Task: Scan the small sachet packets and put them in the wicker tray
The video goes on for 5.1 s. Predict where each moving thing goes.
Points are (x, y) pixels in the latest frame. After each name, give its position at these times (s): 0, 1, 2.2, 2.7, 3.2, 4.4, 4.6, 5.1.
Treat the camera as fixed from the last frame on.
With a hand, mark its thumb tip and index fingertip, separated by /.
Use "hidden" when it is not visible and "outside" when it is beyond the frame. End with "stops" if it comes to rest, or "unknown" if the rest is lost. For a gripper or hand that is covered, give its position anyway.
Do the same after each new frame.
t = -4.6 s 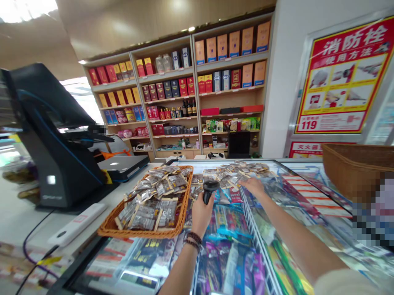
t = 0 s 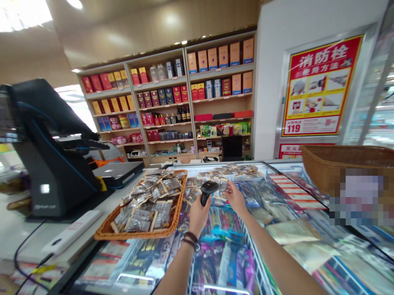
black handheld barcode scanner: (209, 188) (185, 181) (111, 190) (163, 174) (197, 180) (208, 191) stops
small clear sachet packet: (223, 188) (214, 181) (148, 173) hidden hidden hidden hidden hidden
left hand: (210, 196)/(208, 201) (188, 186)/(188, 193) (115, 194)/(117, 200) (166, 180)/(166, 185) (200, 188)/(198, 191) (209, 198)/(207, 201) stops
right hand: (224, 192)/(224, 182) (212, 182)/(217, 178) (151, 165)/(152, 161) (213, 157)/(213, 154) (221, 181)/(226, 184) (220, 188)/(223, 185) (222, 187)/(225, 183) (223, 186)/(226, 182)

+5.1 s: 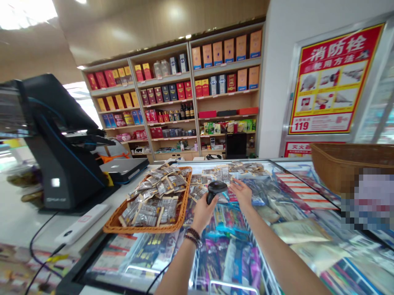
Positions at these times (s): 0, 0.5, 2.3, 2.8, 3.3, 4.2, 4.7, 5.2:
black handheld barcode scanner: (215, 188) (205, 182) (194, 176) (201, 186) (210, 190) (212, 187) (163, 166) (129, 179)
small clear sachet packet: hidden hidden hidden (212, 183) (233, 180) (234, 180) (206, 165) (158, 169)
left hand: (218, 195)/(215, 200) (208, 185)/(205, 194) (198, 179)/(195, 189) (204, 191)/(203, 196) (213, 196)/(209, 203) (216, 194)/(212, 200) (167, 170)/(165, 180) (133, 182)/(134, 190)
right hand: (229, 184)/(232, 180) (227, 185)/(232, 183) (223, 174)/(225, 175) (208, 191)/(211, 191) (238, 182)/(244, 186) (241, 180)/(247, 184) (207, 164)/(214, 165) (160, 168)/(164, 169)

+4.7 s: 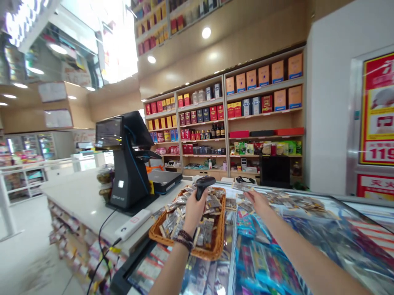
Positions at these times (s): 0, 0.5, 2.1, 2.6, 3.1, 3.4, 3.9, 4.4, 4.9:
black handheld barcode scanner: (204, 184) (174, 190) (249, 219) (249, 217) (254, 222) (255, 221) (251, 216) (251, 214) (205, 189)
small clear sachet packet: (243, 188) (195, 185) hidden hidden hidden hidden hidden hidden hidden
small clear sachet packet: hidden hidden hidden hidden (287, 227) (279, 227) (275, 222) (278, 220) (249, 197)
left hand: (208, 189)/(204, 198) (178, 194)/(176, 202) (252, 227)/(248, 230) (254, 225)/(249, 230) (260, 231)/(254, 236) (260, 232)/(255, 238) (257, 225)/(252, 235) (257, 224)/(252, 234) (209, 194)/(205, 204)
right hand: (245, 188)/(252, 190) (197, 185)/(200, 186) unknown

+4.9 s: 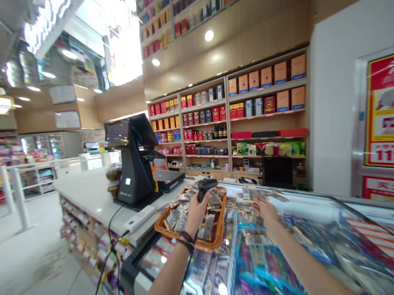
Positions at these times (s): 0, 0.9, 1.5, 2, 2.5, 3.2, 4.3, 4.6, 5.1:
black handheld barcode scanner: (206, 186) (191, 192) (247, 208) (258, 220) (256, 220) (255, 219) (238, 202) (196, 186) (172, 192)
small clear sachet packet: hidden hidden (290, 230) (295, 223) (285, 220) (288, 222) (282, 218) (241, 189) (200, 186)
left hand: (210, 191)/(206, 200) (194, 198)/(190, 207) (253, 215)/(248, 224) (262, 230)/(259, 237) (262, 230)/(257, 237) (261, 230)/(256, 237) (242, 210)/(238, 218) (199, 191)/(197, 198) (176, 196)/(173, 203)
right hand: (251, 197)/(256, 198) (229, 186)/(229, 187) (289, 232)/(299, 234) (300, 227)/(308, 226) (289, 224)/(300, 230) (295, 228)/(303, 233) (285, 218)/(294, 222) (243, 189)/(252, 190) (203, 190)/(203, 188)

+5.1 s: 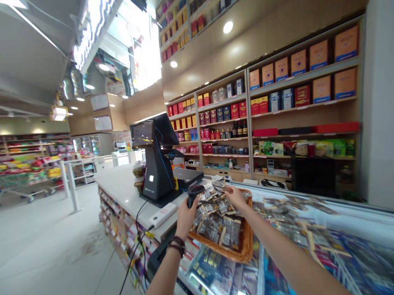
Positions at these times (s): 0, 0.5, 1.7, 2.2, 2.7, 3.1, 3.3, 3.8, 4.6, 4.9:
black handheld barcode scanner: (195, 192) (203, 194) (295, 232) (293, 227) (292, 225) (268, 205) (231, 186) (193, 191) (232, 195) (275, 215)
small clear sachet packet: hidden hidden (336, 235) (334, 232) (333, 232) (330, 225) (288, 199) (221, 189) hidden hidden
left hand: (199, 196)/(196, 203) (206, 199)/(203, 208) (303, 244)/(297, 249) (300, 239)/(294, 249) (301, 238)/(293, 248) (276, 213)/(270, 223) (236, 193)/(232, 202) (199, 195)/(196, 204) (237, 202)/(234, 213) (285, 224)/(279, 234)
right hand: (225, 192)/(225, 189) (259, 195)/(257, 191) (347, 244)/(358, 252) (346, 246)/(359, 253) (346, 245)/(360, 252) (337, 232)/(355, 241) (292, 205)/(302, 207) (225, 190)/(228, 189) (306, 212)/(307, 215) (304, 238)/(313, 246)

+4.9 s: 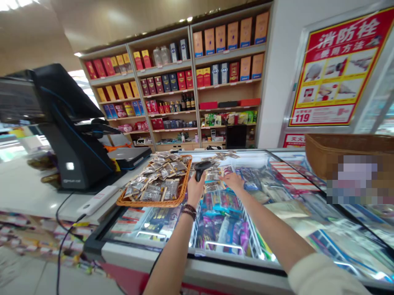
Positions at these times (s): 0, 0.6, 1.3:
black handheld barcode scanner: (201, 167) (208, 174) (208, 174)
small clear sachet packet: (222, 174) (229, 170) (231, 168)
left hand: (206, 172)/(203, 179) (211, 179)/(209, 186) (211, 179)/(209, 186)
right hand: (221, 177)/(224, 180) (234, 170)/(233, 173) (235, 170)/(237, 172)

